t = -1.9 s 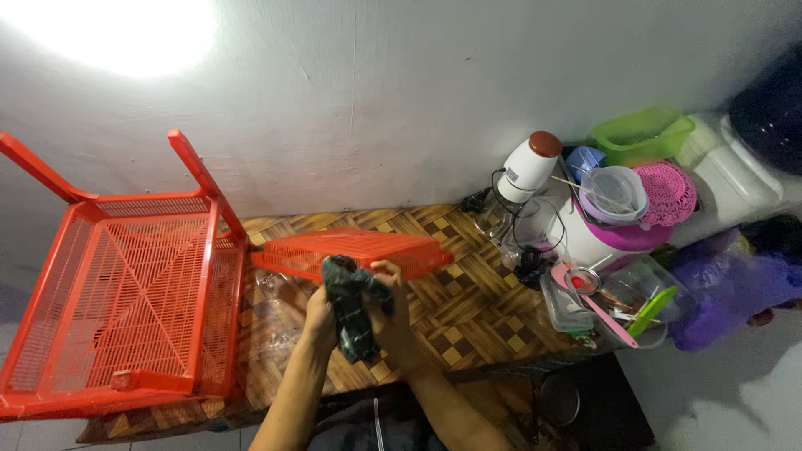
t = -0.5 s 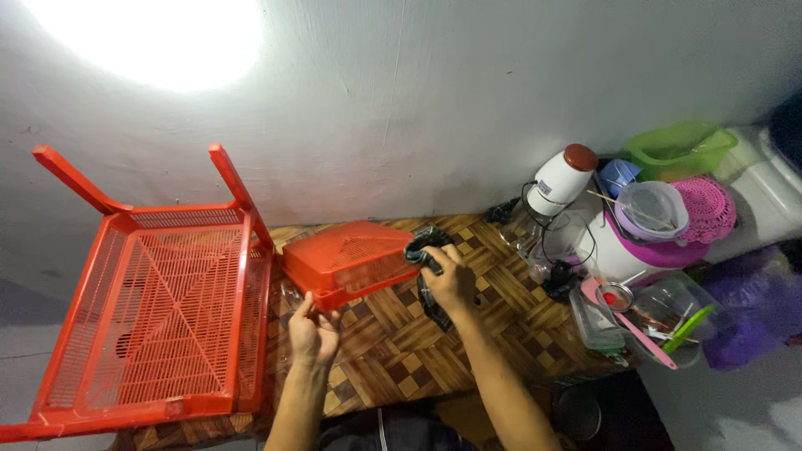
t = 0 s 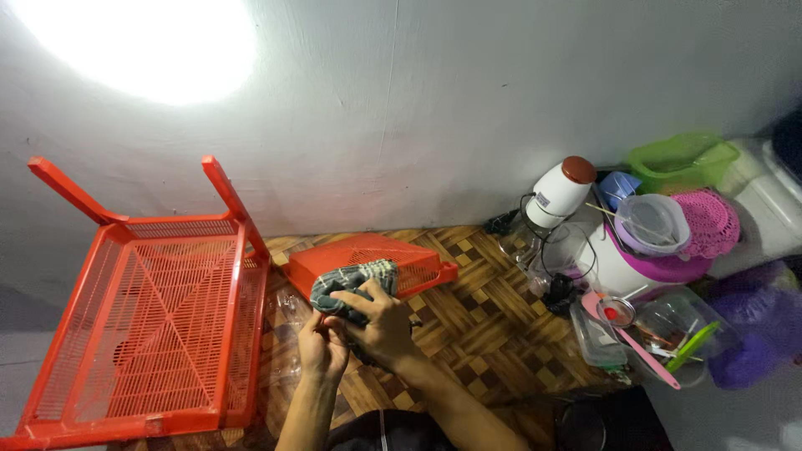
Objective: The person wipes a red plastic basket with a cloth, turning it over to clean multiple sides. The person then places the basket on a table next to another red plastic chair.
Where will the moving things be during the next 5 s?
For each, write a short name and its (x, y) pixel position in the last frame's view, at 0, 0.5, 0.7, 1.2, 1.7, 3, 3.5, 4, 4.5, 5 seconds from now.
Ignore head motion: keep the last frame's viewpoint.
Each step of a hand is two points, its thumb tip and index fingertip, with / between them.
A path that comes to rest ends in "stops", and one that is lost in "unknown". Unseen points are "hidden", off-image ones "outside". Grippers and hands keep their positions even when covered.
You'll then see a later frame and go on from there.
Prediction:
small red plastic basket: (363, 263) (351, 277) (352, 279) (361, 272) (354, 275) (355, 270) (353, 267) (352, 270) (357, 263) (349, 278)
dark green plaid cloth: (352, 289) (419, 268) (431, 273) (348, 295) (431, 273) (430, 258) (379, 284) (433, 263) (355, 288) (437, 261)
left hand: (314, 301)/(327, 295) (297, 315)/(311, 308) (300, 315)/(316, 307) (303, 320)/(316, 310) (301, 318)/(316, 308) (304, 310)/(318, 301) (302, 313)/(316, 304) (305, 311)/(320, 305) (306, 315)/(317, 305) (302, 320)/(314, 311)
right hand: (333, 320)/(340, 293) (417, 266)/(421, 254) (429, 257)/(432, 250) (345, 316)/(339, 296) (434, 257)/(437, 247) (436, 250)/(439, 246) (373, 292)/(378, 282) (433, 237)/(437, 228) (342, 292)/(341, 276) (440, 233)/(440, 229)

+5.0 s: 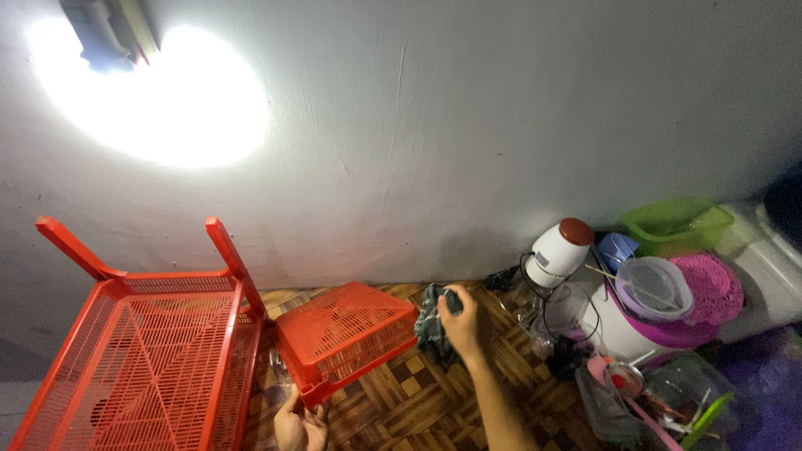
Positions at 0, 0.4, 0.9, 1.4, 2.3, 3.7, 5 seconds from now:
small red plastic basket: (345, 336) (354, 323) (343, 332) (357, 324) (348, 323) (352, 331) (334, 339)
dark green plaid cloth: (434, 321) (337, 363) (430, 319) (344, 354) (371, 361) (417, 344) (374, 427)
left hand: (294, 383)/(308, 371) (297, 385)/(309, 372) (290, 381)/(305, 371) (294, 370)/(307, 358) (292, 371)/(304, 362) (303, 375)/(317, 367) (325, 386)/(342, 378)
right hand: (437, 292)/(436, 287) (314, 384)/(316, 370) (435, 297)/(438, 288) (319, 389)/(316, 358) (355, 359)/(359, 341) (409, 329)/(409, 316) (383, 382)/(375, 368)

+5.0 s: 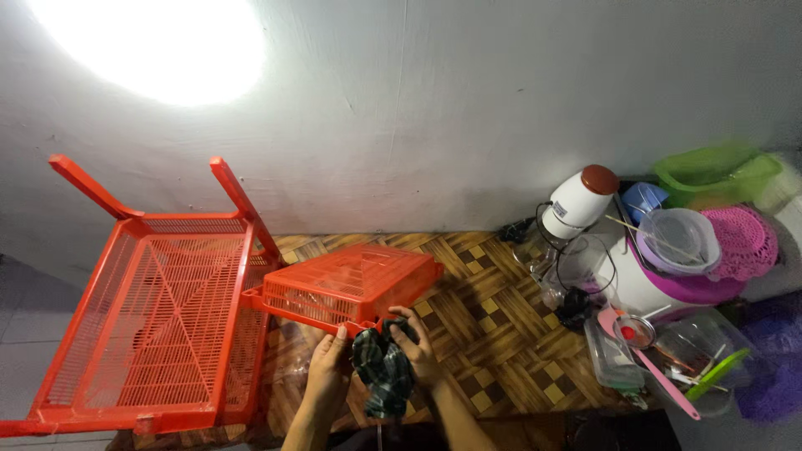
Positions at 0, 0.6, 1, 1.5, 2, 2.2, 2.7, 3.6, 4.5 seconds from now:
small red plastic basket: (347, 284) (351, 278) (360, 272) (339, 271) (337, 268) (341, 269) (351, 268) (347, 279) (366, 277)
dark green plaid cloth: (383, 367) (442, 313) (355, 314) (438, 278) (425, 285) (414, 299) (379, 320) (429, 288) (428, 288)
left hand: (337, 327)/(355, 321) (344, 309)/(358, 315) (333, 305)/(348, 301) (314, 303)/(334, 298) (324, 296)/(343, 293) (326, 300)/(345, 297) (343, 303)/(356, 311) (329, 310)/(346, 308) (323, 319)/(338, 318)
right hand: (394, 327)/(387, 313) (462, 287)/(463, 265) (344, 294)/(344, 266) (440, 261)/(444, 248) (440, 273)/(434, 266) (434, 270)/(434, 250) (356, 301)/(351, 283) (425, 255)/(431, 245) (424, 264)/(429, 255)

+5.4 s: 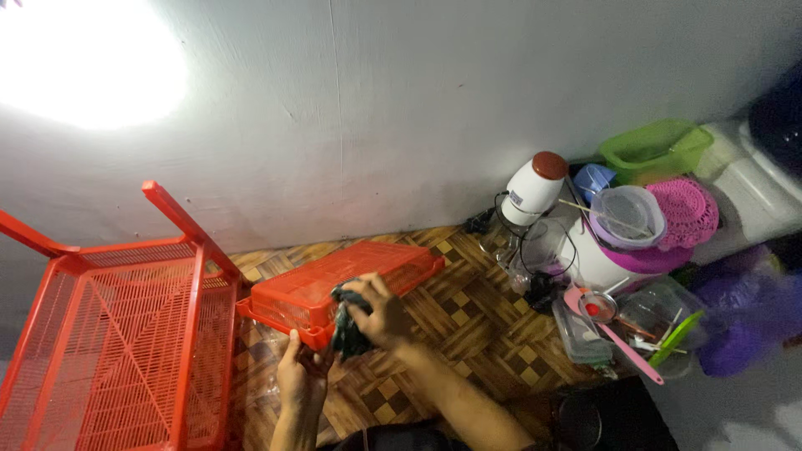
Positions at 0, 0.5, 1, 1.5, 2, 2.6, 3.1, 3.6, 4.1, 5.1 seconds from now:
small red plastic basket: (338, 286) (327, 286) (365, 278) (355, 285) (345, 264) (335, 283) (336, 295) (333, 299) (327, 302) (332, 314)
dark green plaid cloth: (351, 319) (414, 271) (350, 325) (428, 276) (362, 284) (432, 302) (367, 305) (336, 327) (393, 298) (375, 311)
left hand: (289, 330)/(307, 326) (261, 329)/(278, 321) (265, 320)/(280, 314) (266, 322)/(280, 318) (257, 270)/(262, 283) (274, 312)/(284, 305) (274, 306)/(292, 300) (262, 314)/(263, 296) (254, 320)/(254, 303) (264, 334)/(263, 317)
right hand: (347, 304)/(347, 287) (415, 246)/(419, 237) (333, 303)/(331, 287) (427, 253)/(430, 246) (357, 258)/(361, 248) (429, 277)/(433, 269) (384, 273)/(383, 260) (325, 316)/(323, 304) (392, 278)/(391, 268) (371, 304)/(370, 291)

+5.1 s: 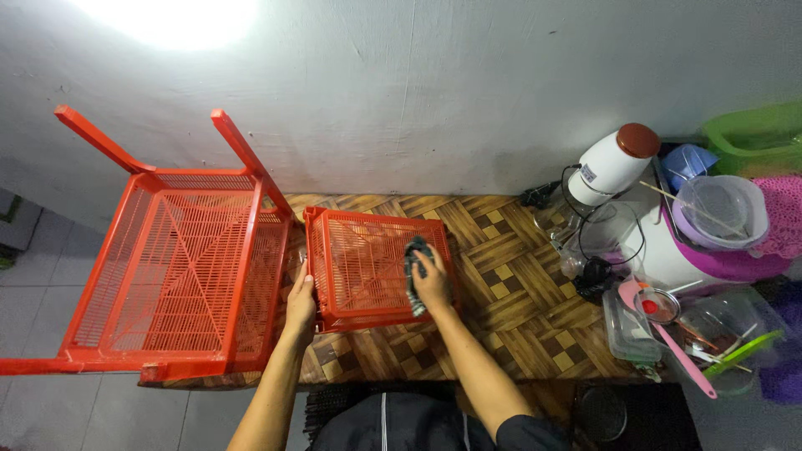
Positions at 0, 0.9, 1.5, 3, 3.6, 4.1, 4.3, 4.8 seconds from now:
dark green plaid cloth: (417, 272) (378, 251) (454, 266) (395, 211) (375, 229) (438, 231) (382, 224) (404, 251)
right hand: (414, 264)/(415, 251) (365, 251)/(367, 234) (453, 260)/(459, 250) (395, 196)/(392, 190) (361, 203)/(363, 197) (450, 198)/(449, 202) (389, 209)/(387, 207) (392, 253)/(397, 238)

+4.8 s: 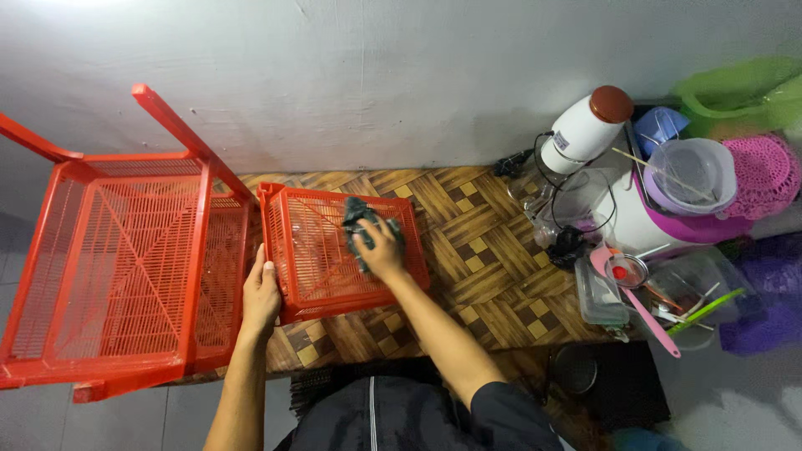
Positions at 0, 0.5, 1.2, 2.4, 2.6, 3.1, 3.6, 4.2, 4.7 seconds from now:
dark green plaid cloth: (367, 233) (419, 234) (356, 270) (342, 281) (369, 272) (439, 263) (312, 273) (412, 263) (313, 230)
right hand: (355, 236)/(359, 219) (423, 228)/(425, 224) (345, 293)/(352, 279) (343, 307)/(348, 288) (371, 297)/(378, 277) (447, 257)/(448, 253) (313, 297)/(312, 285) (419, 272)/(426, 263) (283, 270)/(285, 238)

